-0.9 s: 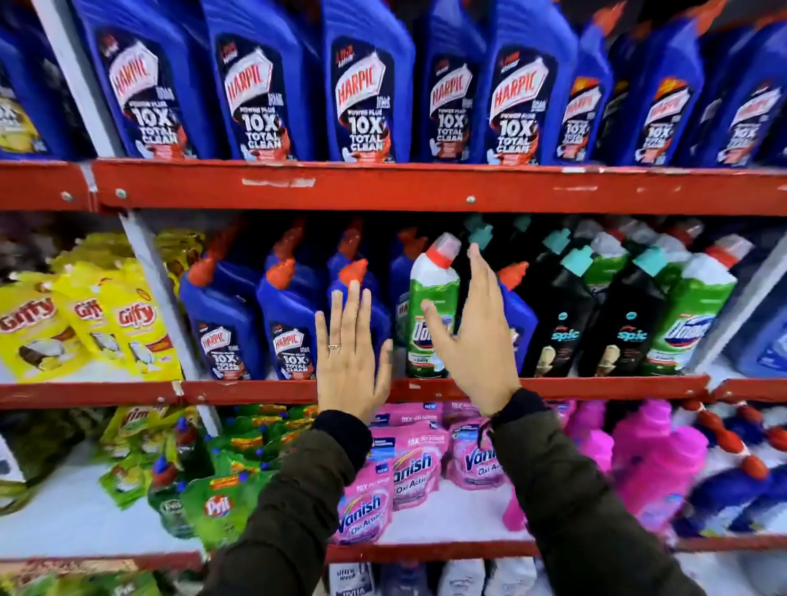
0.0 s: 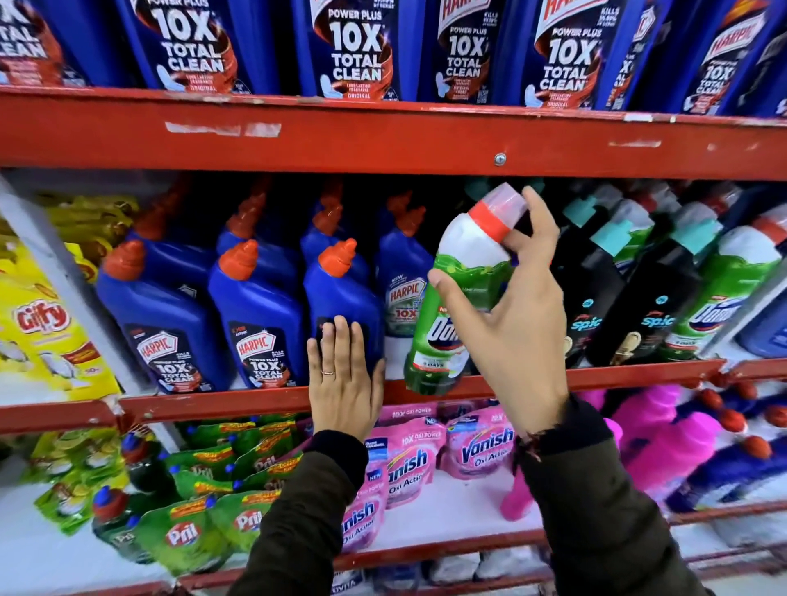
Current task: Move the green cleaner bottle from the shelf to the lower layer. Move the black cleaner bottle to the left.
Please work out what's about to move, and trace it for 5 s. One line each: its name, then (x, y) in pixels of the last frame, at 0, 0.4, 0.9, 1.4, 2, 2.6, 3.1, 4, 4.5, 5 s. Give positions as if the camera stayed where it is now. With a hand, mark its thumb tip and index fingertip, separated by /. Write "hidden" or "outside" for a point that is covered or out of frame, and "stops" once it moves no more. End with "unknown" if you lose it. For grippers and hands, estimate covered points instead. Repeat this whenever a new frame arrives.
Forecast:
green Domex cleaner bottle: (457, 299) (449, 447) (432, 486) stops
blue Harpic bottle with orange cap: (517, 309) (517, 309) (517, 309) (517, 309) (496, 309) (423, 314) (439, 320) stops
black Spic bottle with teal cap: (651, 299) (651, 299) (651, 299) (651, 299) (651, 299) (651, 299) (651, 299) (663, 297) (522, 304) (503, 306)
right hand: (442, 270)/(537, 193) (425, 431)/(456, 387) (413, 491)/(442, 450) (464, 408)/(509, 372) (477, 286)/(510, 279) (397, 292)/(439, 270) (569, 260)/(606, 237) (653, 259)/(707, 252) (507, 269)/(554, 259) (485, 279)/(534, 252)

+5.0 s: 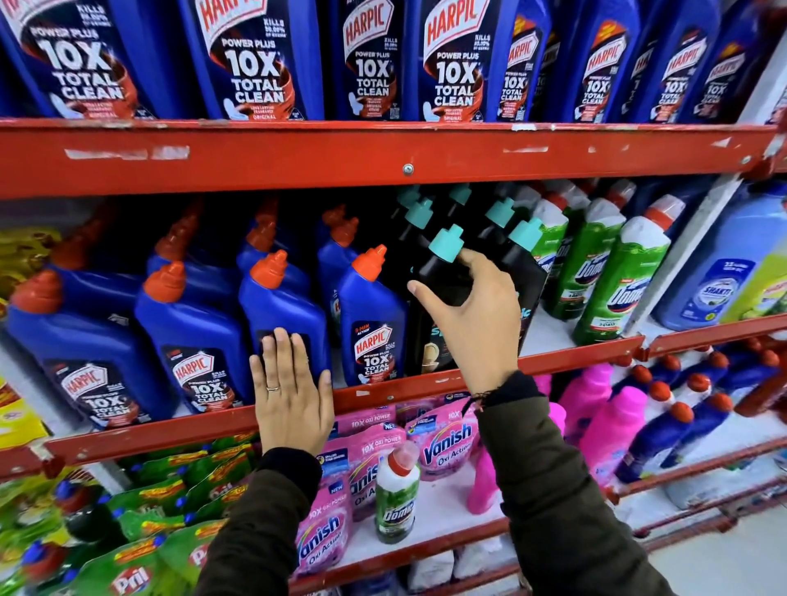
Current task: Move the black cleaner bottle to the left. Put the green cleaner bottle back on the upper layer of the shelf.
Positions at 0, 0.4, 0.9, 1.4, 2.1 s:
green Domex cleaner bottle: (397, 493) (397, 493) (394, 491) (458, 406) (593, 276)
left hand: (321, 368)/(286, 332) (323, 363)/(288, 329) (318, 376)/(286, 345) (321, 374)/(283, 341) (319, 379)/(279, 350)
right hand: (415, 281)/(459, 252) (378, 408)/(392, 399) (378, 490)/(408, 463) (447, 368)/(474, 351) (580, 240)/(621, 236)

